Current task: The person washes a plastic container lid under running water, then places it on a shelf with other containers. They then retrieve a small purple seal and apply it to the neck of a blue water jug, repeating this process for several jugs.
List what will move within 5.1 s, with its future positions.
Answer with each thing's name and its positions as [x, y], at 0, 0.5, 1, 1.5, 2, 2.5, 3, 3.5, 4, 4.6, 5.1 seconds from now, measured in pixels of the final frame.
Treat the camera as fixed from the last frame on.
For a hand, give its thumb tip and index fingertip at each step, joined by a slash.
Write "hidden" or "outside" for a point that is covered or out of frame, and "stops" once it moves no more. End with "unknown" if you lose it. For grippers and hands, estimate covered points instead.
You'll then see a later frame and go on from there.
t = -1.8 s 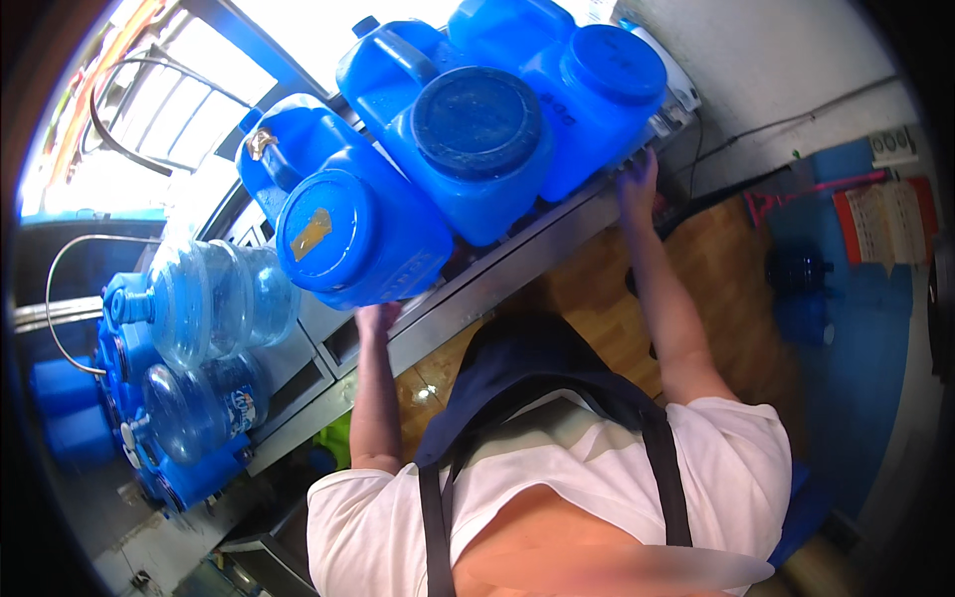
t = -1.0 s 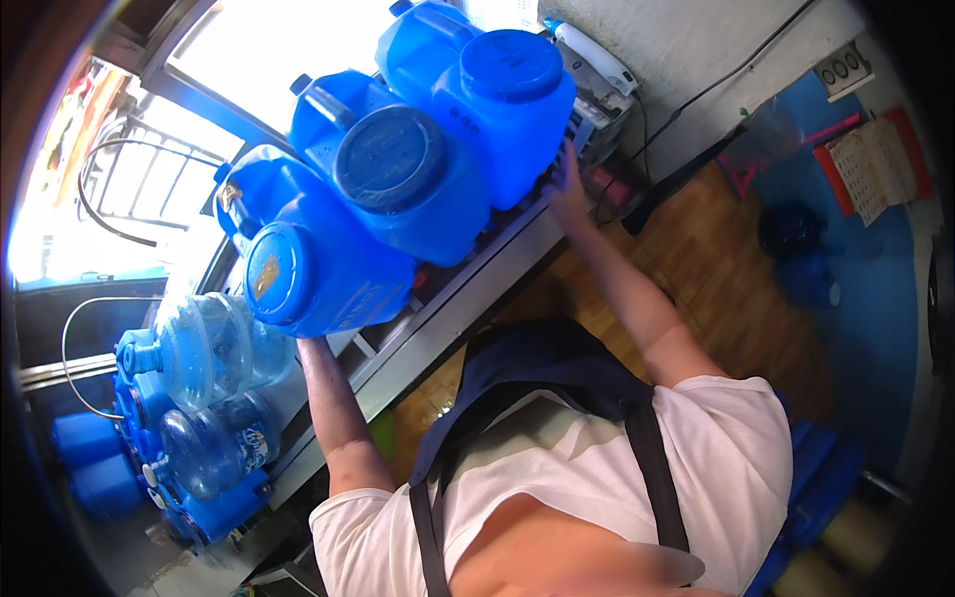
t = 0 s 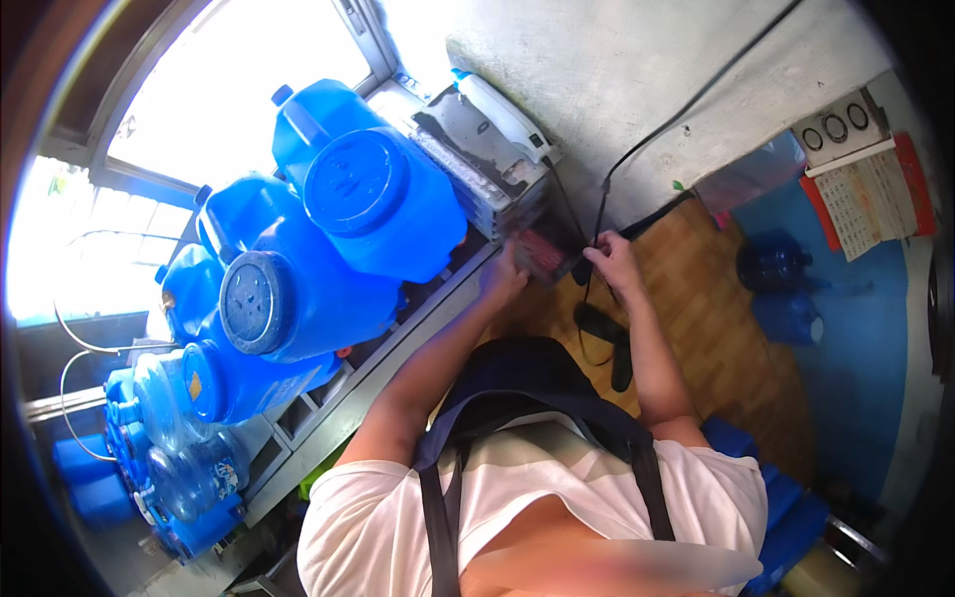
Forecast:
purple plastic seal: hidden hidden hidden hidden hidden hidden hidden [475, 268] [457, 286] [456, 293] [460, 302]
black power cord: [606, 187] [657, 215] [619, 198] stops
left hand: [528, 269]/[516, 236] [548, 301]/[544, 276] [516, 292]/[513, 273] [460, 282]/[463, 283] [351, 357]/[361, 352] [331, 341]/[337, 336] [341, 343]/[354, 342] [420, 303]/[428, 303] [444, 293]/[448, 290] [443, 304]/[451, 302] [448, 309]/[455, 311]
right hand: [587, 248]/[592, 245] [538, 249]/[535, 242] [533, 234]/[534, 218] [544, 222]/[544, 215] [548, 235]/[546, 230] [475, 234]/[477, 244] [467, 222]/[466, 237] [469, 245]/[464, 255] [468, 279]/[463, 258] [465, 291]/[467, 289] [474, 284]/[470, 281]

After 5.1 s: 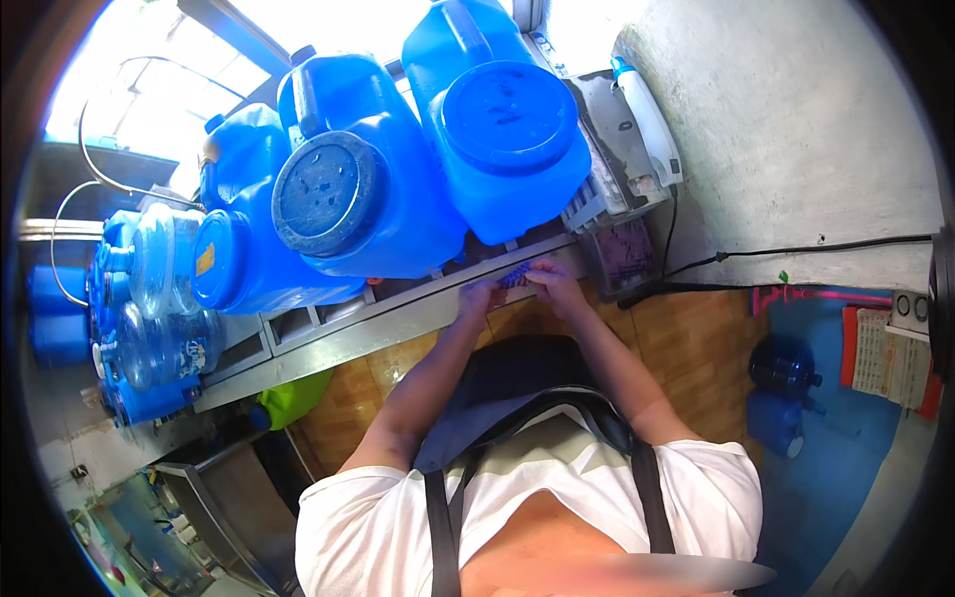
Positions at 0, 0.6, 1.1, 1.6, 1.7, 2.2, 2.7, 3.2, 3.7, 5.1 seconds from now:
purple plastic seal: [513, 278] [547, 229] hidden hidden hidden hidden hidden hidden hidden hidden
purple plastic seal: hidden hidden hidden hidden hidden hidden [622, 259] [654, 244] [552, 299] [469, 274]
left hand: [498, 279]/[503, 284] [508, 290]/[515, 295] [515, 278]/[520, 281] [545, 240]/[540, 234] [545, 234]/[543, 230] [551, 243]/[548, 238] [607, 280]/[614, 252] [608, 272]/[614, 259] [545, 284]/[553, 260] [458, 279]/[468, 277]
right hand: [535, 267]/[533, 263] [544, 224]/[547, 218] [530, 229]/[551, 215] [597, 262]/[603, 245] [609, 248]/[616, 234] [628, 249]/[631, 240] [633, 249]/[642, 250] [662, 248]/[664, 251] [563, 295]/[563, 285] [469, 268]/[471, 262]

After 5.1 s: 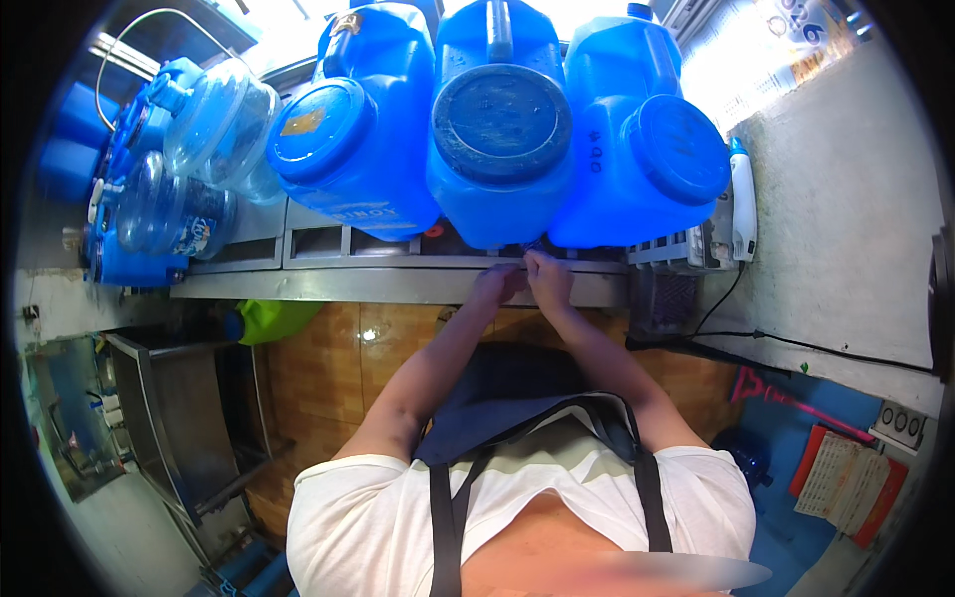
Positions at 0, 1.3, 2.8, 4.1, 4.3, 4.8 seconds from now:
purple plastic seal: hidden hidden [603, 299] [431, 284] [456, 247] [429, 246]
left hand: [510, 265]/[518, 267] [517, 246]/[525, 245] [546, 269]/[557, 281] [431, 283]/[435, 290] [420, 277]/[429, 290] [419, 258]/[426, 252]
right hand: [527, 259]/[530, 254] [542, 276]/[535, 248] [617, 307]/[620, 295] [441, 281]/[445, 278] [460, 252]/[465, 252] [441, 236]/[445, 229]

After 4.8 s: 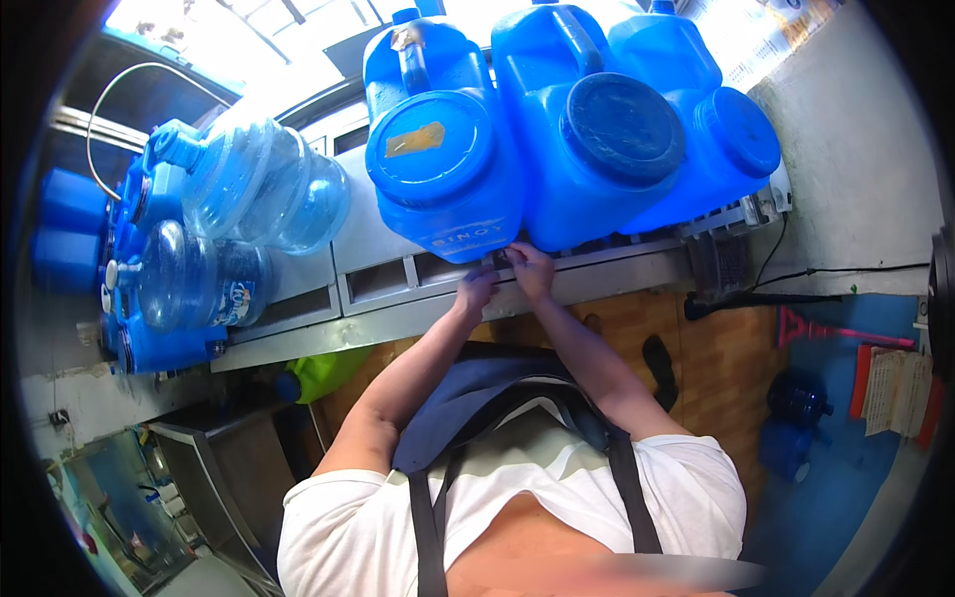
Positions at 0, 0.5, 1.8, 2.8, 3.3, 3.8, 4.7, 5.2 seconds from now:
purple plastic seal: hidden hidden hidden hidden [749, 250] [788, 264] [763, 95] [647, 6]
left hand: [494, 274]/[497, 267] [506, 261]/[511, 253] [500, 252]/[494, 239] [483, 232]/[492, 237] [488, 234]/[497, 227] [784, 260]/[785, 244] [748, 99]/[737, 88] outside
right hand: [511, 248]/[513, 240] [525, 258]/[524, 244] [734, 238]/[739, 235] [723, 240]/[729, 229] [753, 243]/[753, 242] [795, 252]/[794, 255] [768, 201]/[773, 194] [724, 244]/[724, 240]

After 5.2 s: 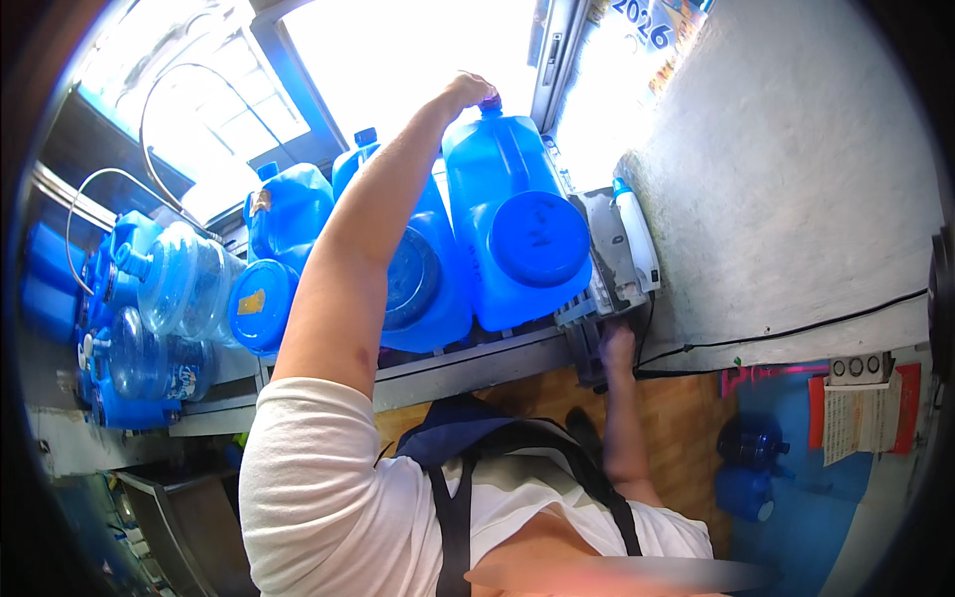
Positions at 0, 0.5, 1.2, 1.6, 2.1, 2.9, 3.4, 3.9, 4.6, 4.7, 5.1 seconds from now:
purple plastic seal: hidden hidden [587, 299] [499, 282] [459, 217] [341, 112] [365, 129] stops
left hand: [497, 92]/[497, 93] [506, 101]/[496, 96] [565, 237]/[573, 231] [507, 265]/[509, 263] [452, 223]/[447, 211] [354, 116]/[351, 114] [368, 116]/[370, 115] [375, 129]/[355, 114] [368, 110]/[366, 113] [368, 121]/[366, 121] [384, 118]/[354, 104]
right hand: [603, 326]/[606, 321] [604, 326]/[605, 321] [598, 298]/[605, 256] [534, 280]/[536, 199] [473, 226]/[476, 208] [458, 353]/[456, 341] [616, 354]/[614, 348] [602, 324]/[607, 316] [616, 331]/[620, 327] [616, 332]/[621, 330] [631, 329]/[634, 326]

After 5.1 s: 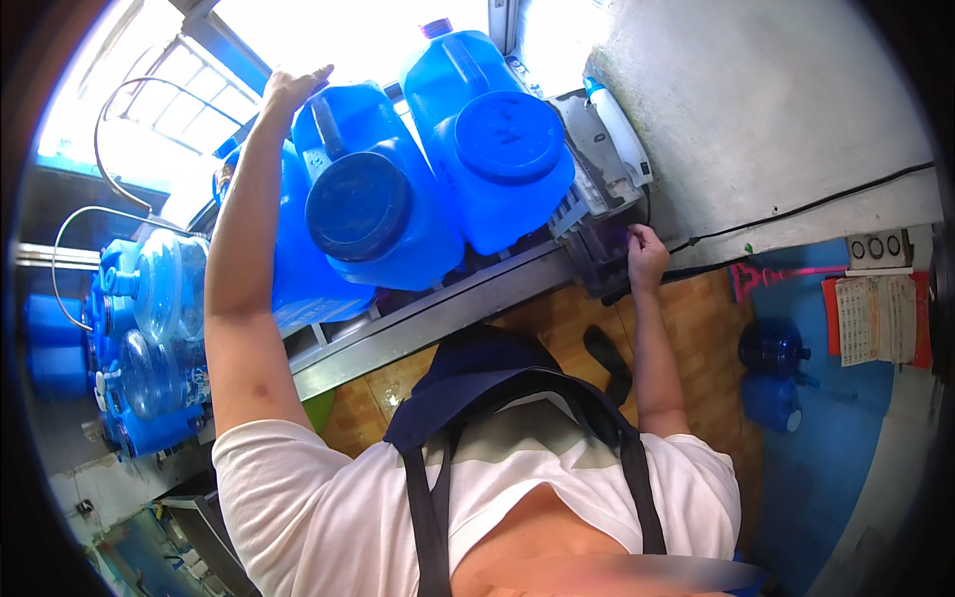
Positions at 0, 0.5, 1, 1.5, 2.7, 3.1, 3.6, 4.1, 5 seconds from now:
purple plastic seal: [625, 233] [589, 221] [432, 252] [322, 254] [233, 146] [234, 140] [234, 141] [236, 139] [232, 154]
left hand: [332, 66]/[300, 63] [484, 153]/[497, 142] [397, 194]/[446, 223] [336, 263]/[333, 252] [235, 133]/[233, 135] [243, 135]/[226, 131] [233, 142]/[225, 140] [237, 136]/[232, 133] [614, 359]/[601, 353]
right hand: [631, 231]/[633, 228] [607, 206]/[608, 196] [441, 217]/[436, 210] [354, 242]/[338, 212] [483, 225]/[478, 206] [602, 271]/[608, 262] [579, 282]/[582, 274] [579, 315]/[583, 307] [668, 328]/[660, 322]

